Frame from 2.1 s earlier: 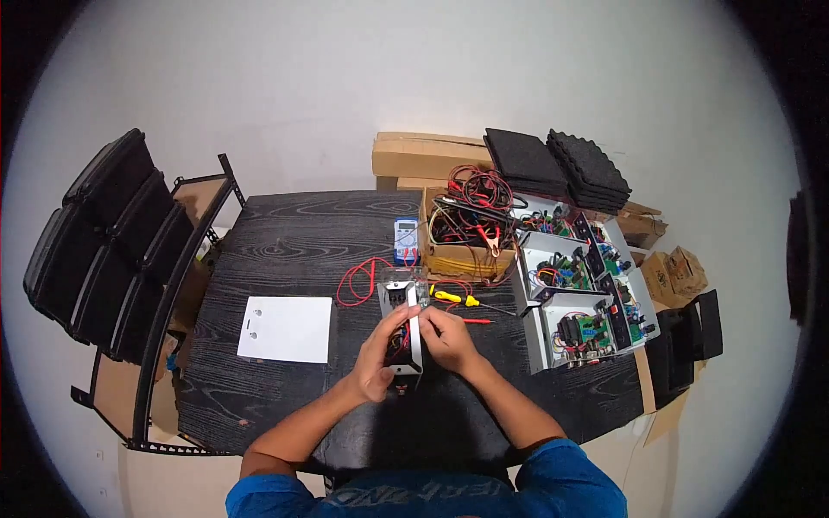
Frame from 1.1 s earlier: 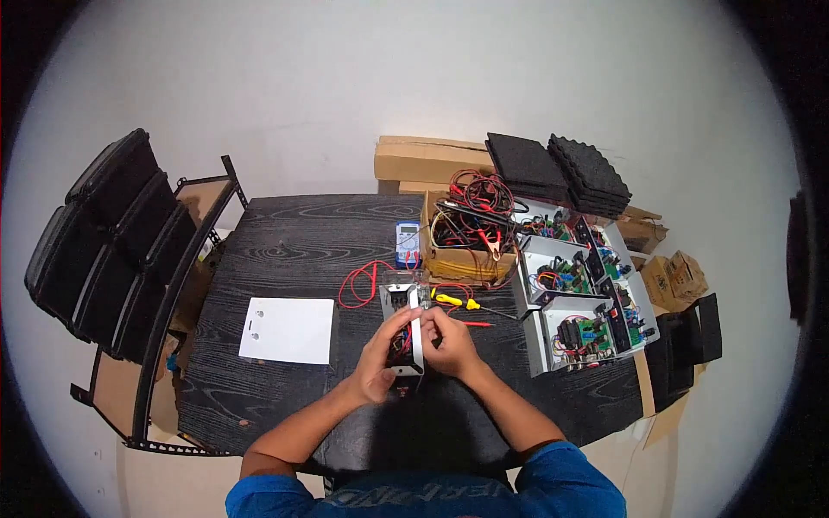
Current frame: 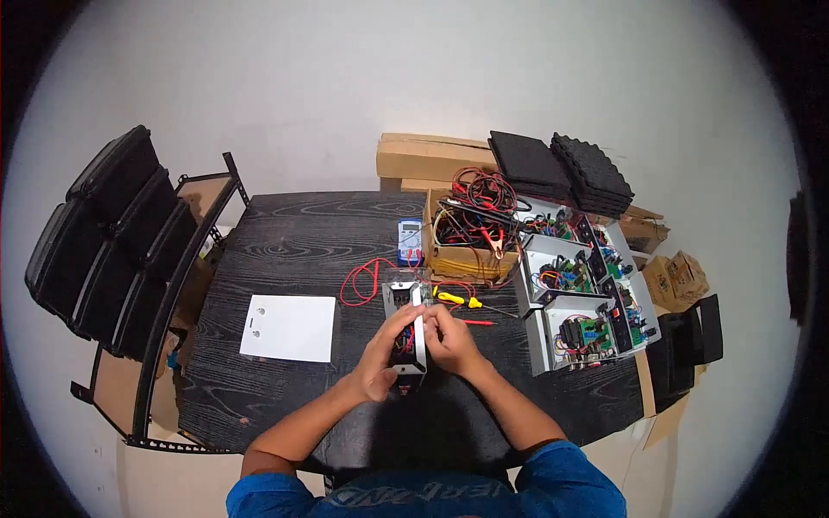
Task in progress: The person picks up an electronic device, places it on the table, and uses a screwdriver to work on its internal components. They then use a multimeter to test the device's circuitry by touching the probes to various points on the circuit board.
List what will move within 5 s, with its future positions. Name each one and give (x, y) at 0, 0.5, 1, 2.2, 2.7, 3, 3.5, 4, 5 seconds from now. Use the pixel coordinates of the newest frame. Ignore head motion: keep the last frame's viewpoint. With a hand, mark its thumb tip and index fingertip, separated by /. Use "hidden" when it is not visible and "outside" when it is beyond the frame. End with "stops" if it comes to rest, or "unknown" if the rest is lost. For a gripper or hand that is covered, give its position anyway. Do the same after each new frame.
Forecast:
open metal electronic device with circuit board: (407, 337) (414, 335) (431, 336) (416, 359) stops
left hand: (388, 376)/(414, 310) (421, 375)/(414, 301) (420, 395)/(404, 300) (411, 399)/(429, 324) (415, 399)/(427, 325) (413, 341)/(404, 300) (383, 307)/(385, 312) stops
right hand: (422, 325)/(425, 320) (433, 321)/(432, 317) (460, 302)/(457, 288) (414, 289)/(415, 284) (412, 291)/(413, 289) (415, 284)/(416, 278) (390, 288)/(389, 288) (399, 287)/(398, 288) (398, 292)/(399, 288)

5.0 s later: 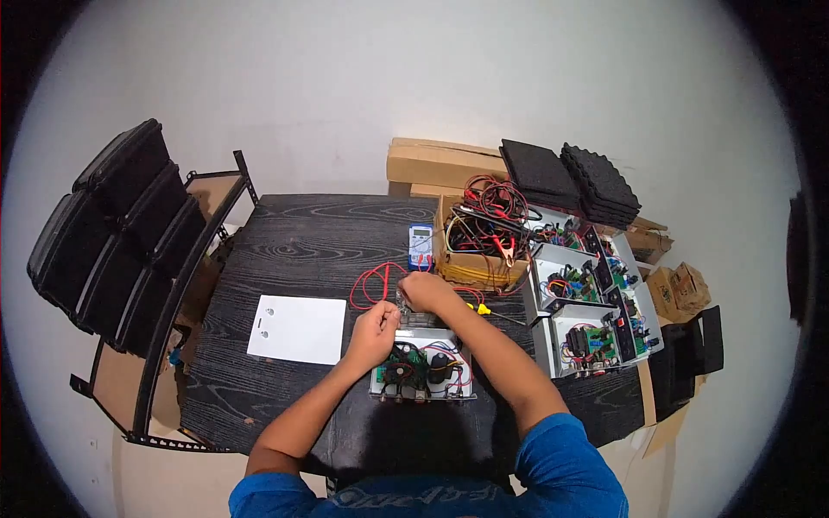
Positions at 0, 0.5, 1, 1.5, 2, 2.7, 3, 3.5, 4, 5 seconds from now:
left hand: (396, 312)/(396, 316) (399, 315)/(399, 316) (415, 329)/(416, 328) (432, 356)/(436, 353) (453, 367)/(451, 360) (447, 368)/(462, 356) (440, 359)/(449, 345) (431, 380)/(434, 375) (438, 390)/(439, 378) (429, 413)/(445, 381)
right hand: (407, 297)/(409, 292) (414, 302)/(409, 298) (428, 325)/(424, 321) (452, 348)/(450, 345) (462, 359)/(457, 353) (460, 361)/(450, 361) (463, 358)/(463, 345) (451, 379)/(451, 355) stops

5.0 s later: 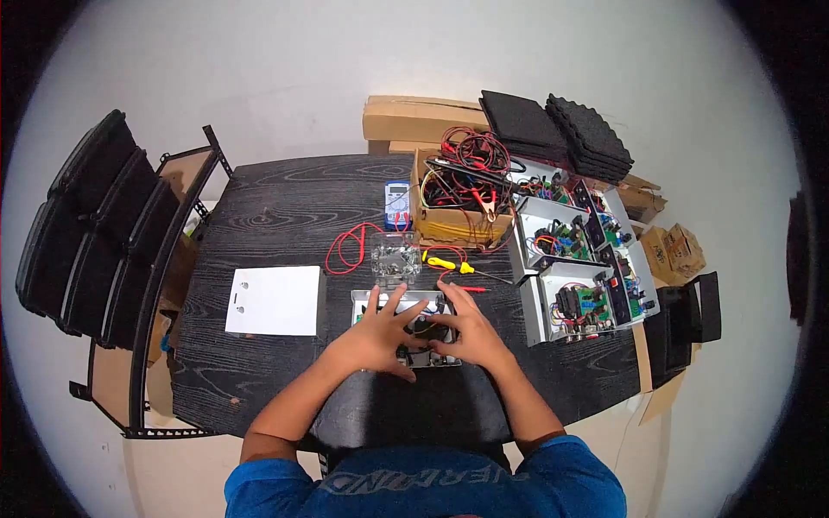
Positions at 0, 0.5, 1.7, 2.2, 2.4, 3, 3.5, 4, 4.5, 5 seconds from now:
open metal electronic device with circuit board: (408, 330) (408, 330) (397, 297) (384, 299) stops
left hand: (410, 382)/(426, 347) (409, 379)/(421, 347) (392, 359)/(398, 324) (380, 359)/(382, 327) (379, 359)/(381, 328) (387, 361)/(381, 325) (387, 357)/(373, 310) (390, 339)/(398, 306) (404, 347)/(402, 314) (405, 347)/(402, 318)
right hand: (438, 344)/(430, 318) (435, 345)/(431, 318) (407, 361)/(411, 335) (401, 359)/(401, 332) (398, 361)/(398, 333) (407, 342)/(406, 322) (403, 326)/(405, 320) (402, 328)/(403, 318) (407, 323)/(405, 314) (396, 243)/(399, 246)

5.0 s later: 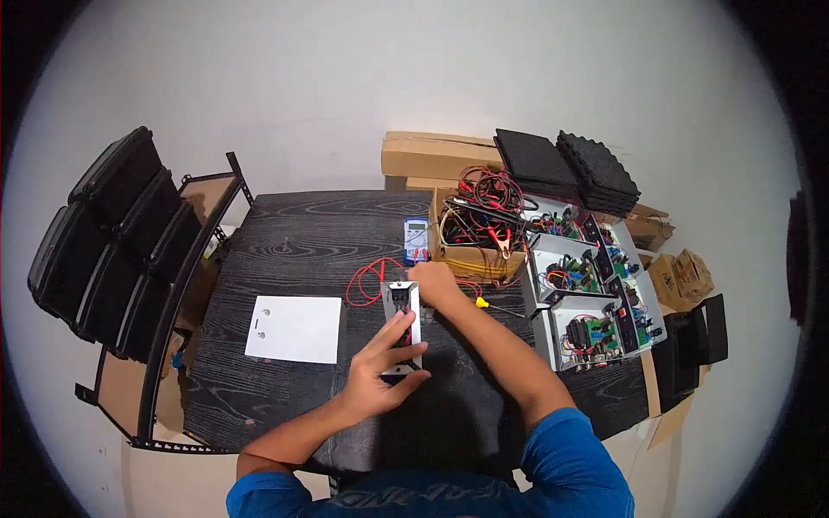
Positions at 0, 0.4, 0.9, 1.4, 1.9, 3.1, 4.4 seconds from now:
right hand: (414, 278)/(417, 281) (411, 283)/(415, 285) (418, 276)/(421, 278) (412, 281)/(414, 283) (414, 283)/(414, 278) (424, 358)/(432, 345) (421, 359)/(421, 356)

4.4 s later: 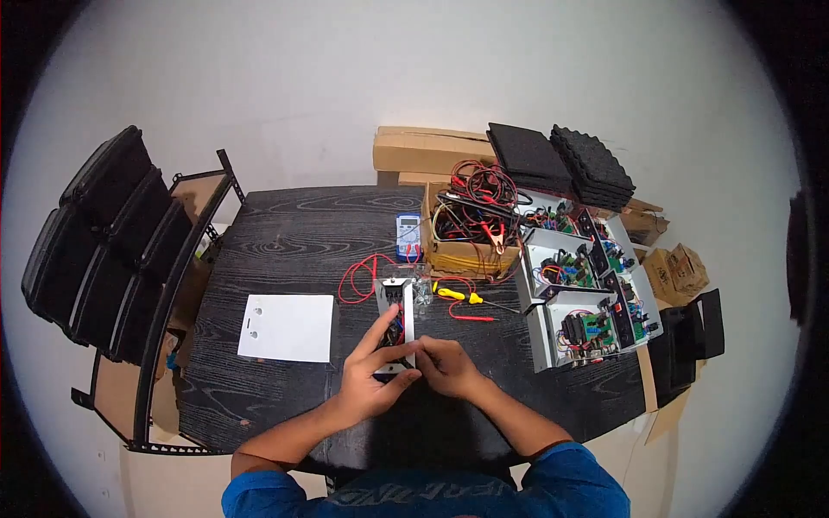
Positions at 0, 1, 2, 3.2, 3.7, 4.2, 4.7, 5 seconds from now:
open metal electronic device with circuit board: (396, 332) (411, 330) (424, 349) stops
yellow-handled screwdriver: hidden hidden (461, 297) (464, 321) (457, 332) (449, 340) (447, 338) (450, 332)
left hand: (418, 374)/(413, 347) (411, 387)/(373, 284) (420, 385)/(425, 307) (421, 389)/(415, 312) stops
right hand: (414, 357)/(415, 354) (464, 309)/(457, 281) (478, 308)/(476, 291) (444, 339)/(443, 315) (441, 348)/(451, 308) (441, 356)/(441, 320) (439, 355)/(440, 319) (444, 349)/(443, 315)

